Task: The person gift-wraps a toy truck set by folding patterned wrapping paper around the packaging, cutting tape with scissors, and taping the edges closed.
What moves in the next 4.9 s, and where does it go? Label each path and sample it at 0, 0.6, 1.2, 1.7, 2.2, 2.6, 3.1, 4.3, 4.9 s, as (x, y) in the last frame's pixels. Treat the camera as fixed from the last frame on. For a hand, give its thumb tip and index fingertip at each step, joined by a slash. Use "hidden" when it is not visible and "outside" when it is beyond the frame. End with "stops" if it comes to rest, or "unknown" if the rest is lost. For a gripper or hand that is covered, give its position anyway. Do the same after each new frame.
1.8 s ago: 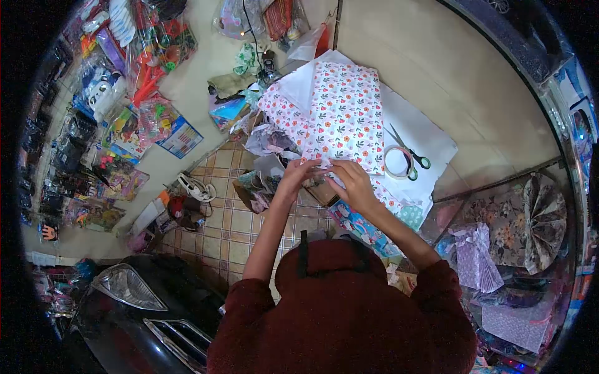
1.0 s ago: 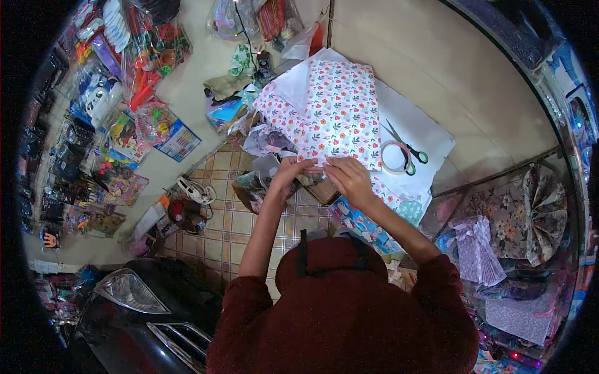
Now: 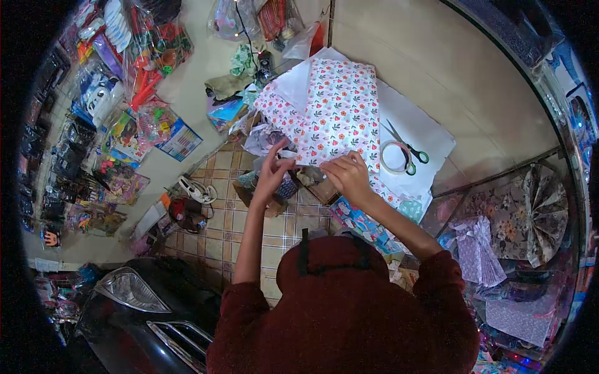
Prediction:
left hand: (294, 161)/(287, 142) (296, 171)/(296, 165) (297, 164)/(298, 162) (297, 163)/(275, 151) (291, 160)/(282, 148) (310, 163)/(314, 165) (310, 161)/(313, 163) (336, 160)/(331, 153) (332, 160)/(330, 158)
right hand: (326, 172)/(325, 167) (326, 170)/(325, 168) (326, 167)/(326, 167) (324, 169)/(327, 168) (323, 167)/(329, 167) (325, 166)/(330, 166) (336, 170)/(337, 162) (346, 173)/(344, 170) (345, 166)/(344, 166)

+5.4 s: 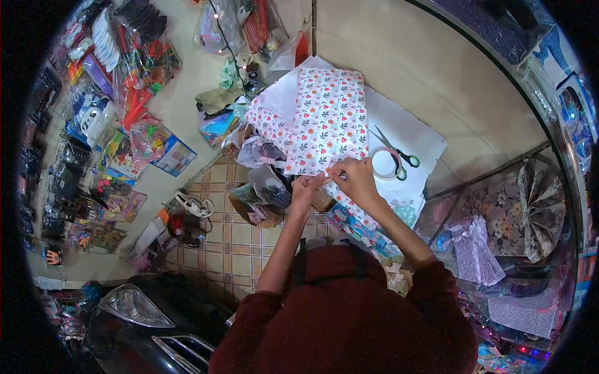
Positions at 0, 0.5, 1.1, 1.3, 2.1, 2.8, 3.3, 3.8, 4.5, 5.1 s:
left hand: (322, 175)/(326, 178) (321, 173)/(325, 177) (344, 173)/(348, 180) (345, 171)/(347, 177) (346, 171)/(347, 174) (347, 171)/(342, 172) (345, 172)/(340, 174) (342, 173)/(340, 170) (341, 178)/(343, 180) (339, 174)/(343, 181)
right hand: (334, 176)/(333, 173) (345, 185)/(342, 176) (360, 189)/(357, 178) (363, 191)/(360, 178) (359, 187)/(361, 176) (364, 187)/(364, 182) (365, 183)/(365, 178) stops

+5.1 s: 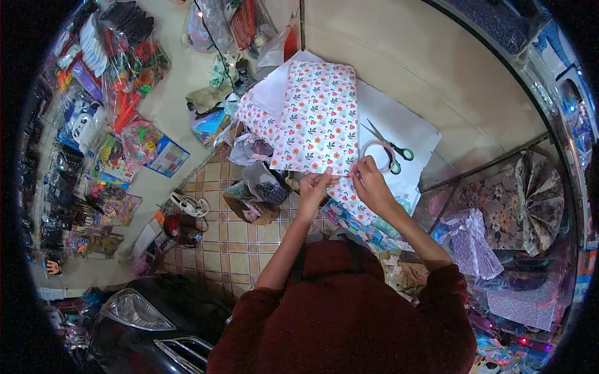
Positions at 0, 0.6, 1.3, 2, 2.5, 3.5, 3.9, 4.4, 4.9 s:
floral-wrapped toy package: (318, 117) (317, 118) (315, 117) (314, 116) (313, 114) (296, 112) (284, 110) (282, 113) (298, 126)
left hand: (331, 170)/(335, 177) (337, 171)/(340, 176) (335, 171)/(338, 177) (329, 170)/(330, 178) (307, 169)/(312, 175) (273, 173)/(284, 164) (245, 170)/(267, 150) (266, 171)/(273, 156) (290, 157)/(274, 142)
right hand: (354, 175)/(355, 171) (353, 176)/(355, 170) (354, 174)/(356, 171) (346, 184)/(346, 176) (340, 182)/(339, 177) (328, 137)/(306, 119) (306, 124)/(295, 109) (295, 77)/(296, 93) (320, 179)/(304, 147)

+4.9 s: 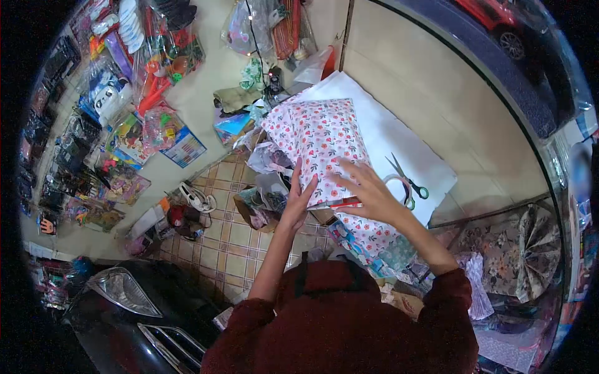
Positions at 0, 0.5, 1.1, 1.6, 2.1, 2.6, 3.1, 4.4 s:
floral-wrapped toy package: (329, 151) (332, 149) (334, 145) (338, 144) (338, 146) (337, 144) (335, 140) (340, 145)
left hand: (316, 179)/(301, 160) (316, 180)/(299, 156) (310, 184)/(314, 180) (318, 198)/(310, 177) (313, 201)/(302, 178) (308, 194)/(305, 185) (311, 190)/(307, 182) (308, 194)/(318, 194)
right hand: (342, 206)/(333, 173) (332, 208)/(322, 184) (342, 202)/(330, 198) (346, 207)/(335, 202) (372, 195)/(381, 172) (361, 194)/(376, 167) (365, 187)/(376, 162) (367, 202)/(347, 186)

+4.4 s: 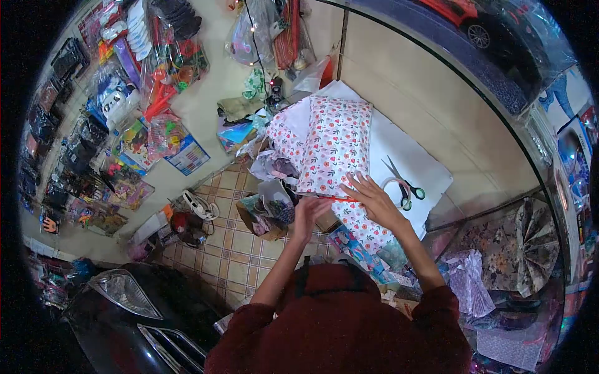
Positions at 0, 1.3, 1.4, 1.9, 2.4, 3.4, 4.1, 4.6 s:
floral-wrapped toy package: (337, 148) (334, 145) (332, 142) (323, 141) (303, 135) (294, 118) (320, 146) (321, 155)
roll of tape: (396, 193) (396, 193) (396, 193) (405, 197) (429, 193) (438, 202) stops
green-handled scissors: (402, 183) (402, 183) (402, 183) (402, 183) (412, 183) (432, 196) stops
white-backed wrapping paper sheet: (390, 151) (390, 151) (390, 151) (390, 151) (381, 163) (384, 161) (394, 153) (369, 144)
left hand: (307, 196)/(317, 195) (307, 172)/(309, 185) (304, 171)/(305, 182) (313, 169)/(287, 166) (286, 158)/(265, 158) (269, 141)/(259, 140) (316, 182)/(288, 173) (286, 197)/(302, 184)
right hand: (364, 202)/(344, 187) (359, 207)/(363, 180) (361, 207)/(367, 182) (376, 197)/(375, 195) (404, 203)/(404, 194) (380, 189)/(385, 184) (358, 180)/(366, 158) (336, 202)/(324, 170)

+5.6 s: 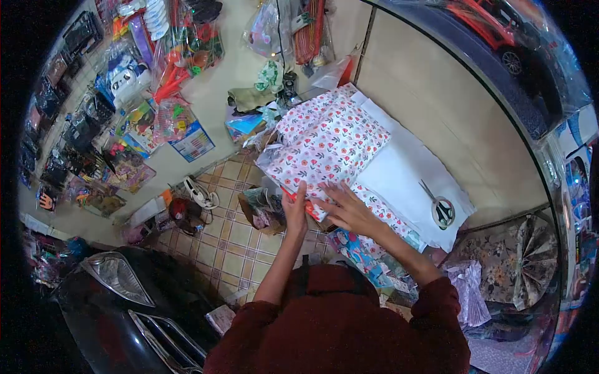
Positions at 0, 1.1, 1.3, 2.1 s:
floral-wrapped toy package: (327, 154) (334, 192) (328, 179) (323, 205)
left hand: (301, 185)/(296, 176) (246, 182)/(269, 173) (255, 175)/(274, 158) (303, 156)/(301, 152)
right hand: (331, 219)/(316, 201) (395, 172)/(391, 167) (391, 181)/(389, 177) (335, 143)/(341, 114)

